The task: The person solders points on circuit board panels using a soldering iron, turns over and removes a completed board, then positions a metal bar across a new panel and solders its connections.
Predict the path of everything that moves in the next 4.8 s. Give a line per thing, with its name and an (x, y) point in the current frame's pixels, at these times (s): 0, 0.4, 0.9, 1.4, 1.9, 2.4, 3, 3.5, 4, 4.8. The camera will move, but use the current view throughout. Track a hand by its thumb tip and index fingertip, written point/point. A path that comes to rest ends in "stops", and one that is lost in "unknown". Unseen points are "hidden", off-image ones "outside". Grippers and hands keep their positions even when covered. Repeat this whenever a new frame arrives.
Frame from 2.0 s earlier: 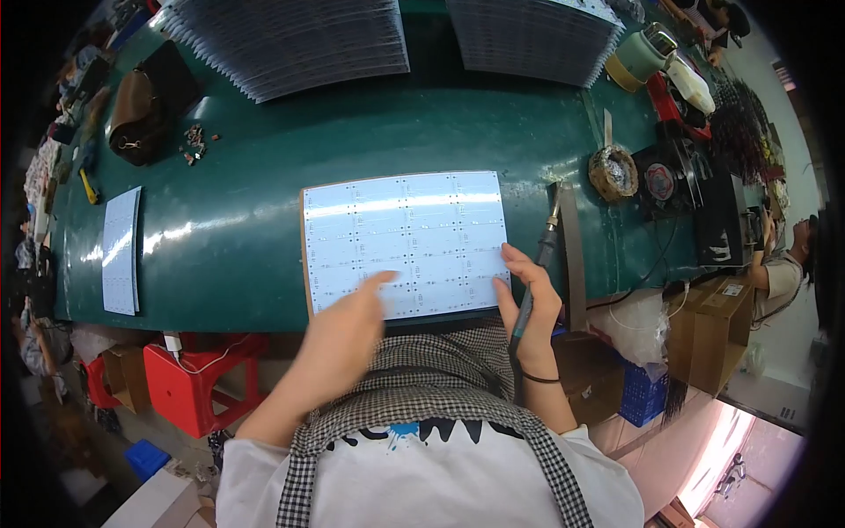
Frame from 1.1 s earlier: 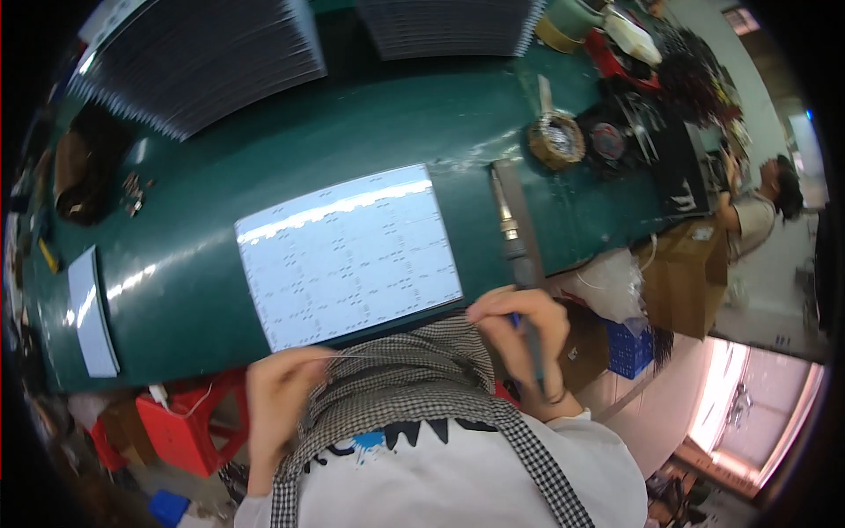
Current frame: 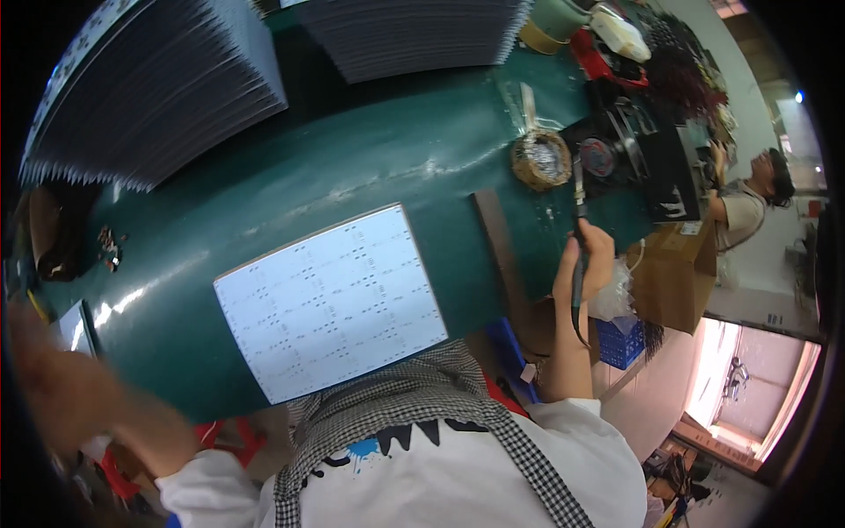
soldering iron: (581, 238) (480, 264) (451, 265) (456, 271) (467, 293) (463, 306) (469, 316) (465, 334) (477, 354) (481, 376)
thin solder wire: (292, 360) (269, 345) (273, 351) (281, 346) (285, 364) (288, 366) (289, 367) (297, 379) (310, 387) hidden
right hand: (576, 233)/(583, 214) (481, 266)/(478, 243) (451, 253)/(444, 248) (444, 263)/(440, 253) (467, 288)/(464, 278) (454, 300)/(454, 287) (462, 313)/(461, 299) (460, 329)/(459, 317) (474, 349)/(473, 337) (479, 371)/(478, 360)

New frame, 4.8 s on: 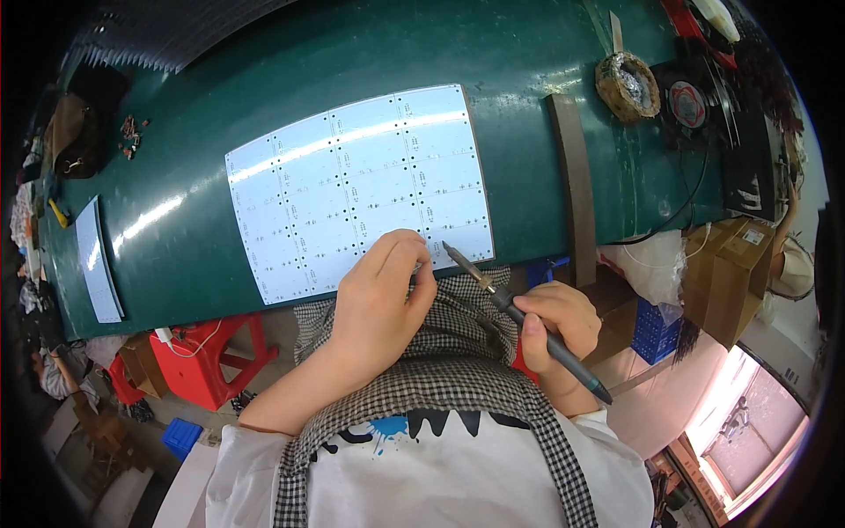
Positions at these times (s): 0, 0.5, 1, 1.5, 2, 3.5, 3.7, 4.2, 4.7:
soldering iron: (523, 318) (517, 322) (534, 311) (554, 296) (650, 187) (513, 173) (512, 175) (519, 181) (496, 200)
thin solder wire: hidden hidden hidden hidden hidden (408, 122) (410, 121) (403, 121) (342, 142)
left hand: (425, 269)/(420, 261) (420, 259)/(420, 250) (422, 264)/(417, 255) (426, 254)/(425, 245) (161, 252)/(160, 247) (390, 136)/(389, 127) (393, 134)/(388, 127) (379, 130)/(377, 121) (327, 160)/(323, 149)
right hand: (521, 311)/(523, 297) (510, 317)/(513, 303) (531, 303)/(531, 290) (557, 288)/(555, 274) (634, 182)/(652, 163) (523, 170)/(513, 154) (519, 172)/(509, 156) (522, 179)/(514, 159) (501, 201)/(496, 179)

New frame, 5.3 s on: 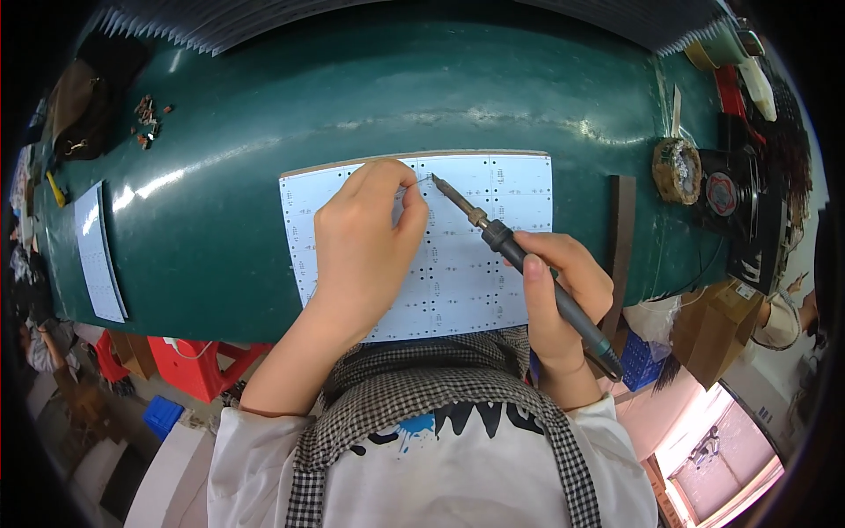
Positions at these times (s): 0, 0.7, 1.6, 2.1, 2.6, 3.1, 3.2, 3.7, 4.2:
soldering iron: (523, 261) (525, 280) (513, 313) (513, 302) (520, 310) (520, 300) (516, 299) (518, 335) (510, 333)
thin solder wire: (424, 180) hidden (316, 318) (317, 319) hidden hidden hidden (320, 332) (324, 332)
left hand: (407, 195)/(405, 188) (415, 209)/(412, 199) (411, 228)/(410, 216) (412, 224)/(411, 213) (412, 236)/(412, 224) (406, 232)/(405, 222) (405, 233)/(405, 224) (414, 271)/(411, 262) (419, 264)/(416, 255)
right hand: (520, 259)/(521, 235) (520, 281)/(522, 258) (509, 309)/(512, 287) (507, 300)/(512, 278) (517, 308)/(520, 285) (516, 301)/(519, 277) (510, 299)/(513, 276) (514, 333)/(519, 313) (506, 333)/(509, 314)

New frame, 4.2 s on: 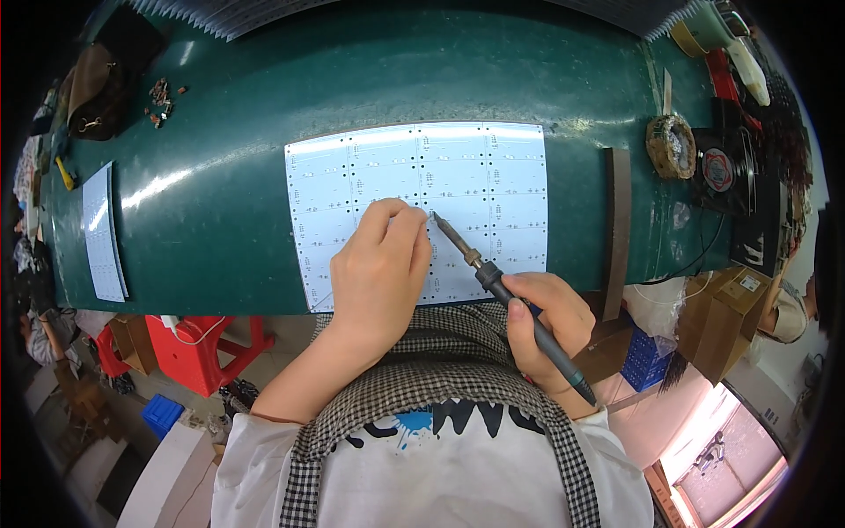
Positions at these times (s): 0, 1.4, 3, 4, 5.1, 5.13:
soldering iron: (511, 300) (513, 349) (516, 234) (462, 233) (460, 270) (460, 271)
thin solder wire: (321, 300) hidden hidden (274, 278) (280, 297) (280, 298)
left hand: (418, 233)/(415, 223) (420, 291)/(418, 282) (288, 161)/(282, 156) (361, 181)/(360, 167) (360, 206)/(357, 197) (361, 205)/(357, 197)
right hand: (506, 300)/(509, 279) (511, 350)/(515, 332) (538, 247)/(538, 221) (456, 229)/(453, 205) (454, 267)/(454, 244) (454, 267)/(454, 244)

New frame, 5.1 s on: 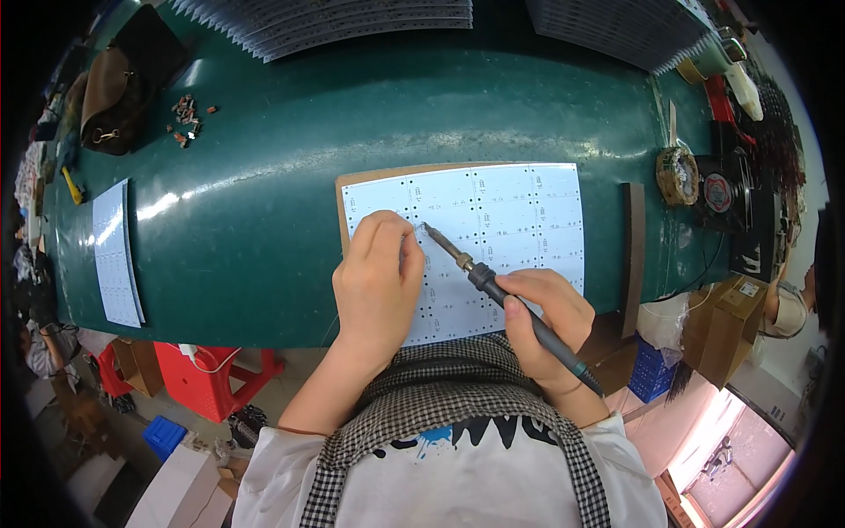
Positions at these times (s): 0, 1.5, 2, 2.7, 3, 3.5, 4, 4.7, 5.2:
soldering iron: (510, 302) (536, 314) (673, 250) (523, 330) (514, 325) (511, 334) (516, 357) (506, 357) (517, 375)
left hand: (408, 240)/(406, 232) (407, 246)/(405, 236) (392, 295)/(391, 288) (411, 278)/(408, 270) (412, 275)/(409, 269) (421, 273)/(417, 267) (420, 307)/(417, 300) (421, 297)/(420, 290) (422, 326)/(417, 319)
right hand: (504, 298)/(504, 278) (536, 308)/(538, 291) (663, 246)/(679, 234) (521, 328)/(520, 312) (508, 326)/(508, 307) (503, 335)/(504, 314) (517, 358)/(518, 341) (503, 357)/(504, 342) (517, 373)/(516, 358)

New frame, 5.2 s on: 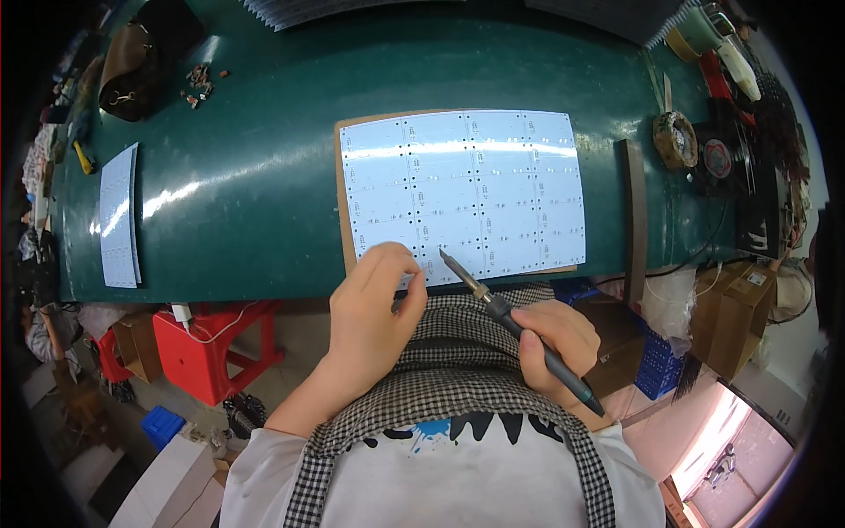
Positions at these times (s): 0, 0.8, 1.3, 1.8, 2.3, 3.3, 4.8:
soldering iron: (519, 329) (506, 343) (682, 283) (637, 240) (466, 184) (458, 200) (469, 225)
white circuit board panel: (465, 195) (465, 195) (474, 193) (480, 186) stops
thin solder wire: hidden hidden hidden hidden (267, 250) (269, 254) (279, 270)
left hand: (417, 277)/(411, 267) (416, 278)/(415, 270) (375, 284)/(368, 288) (270, 175)/(265, 173) (354, 157)/(349, 152) (359, 158)/(356, 156) (363, 188)/(356, 185)
right hand: (519, 327)/(517, 309) (501, 342)/(502, 328) (671, 273)/(682, 257) (642, 244)/(645, 219) (461, 179)/(457, 158) (449, 198)/(445, 172) (465, 220)/(461, 197)

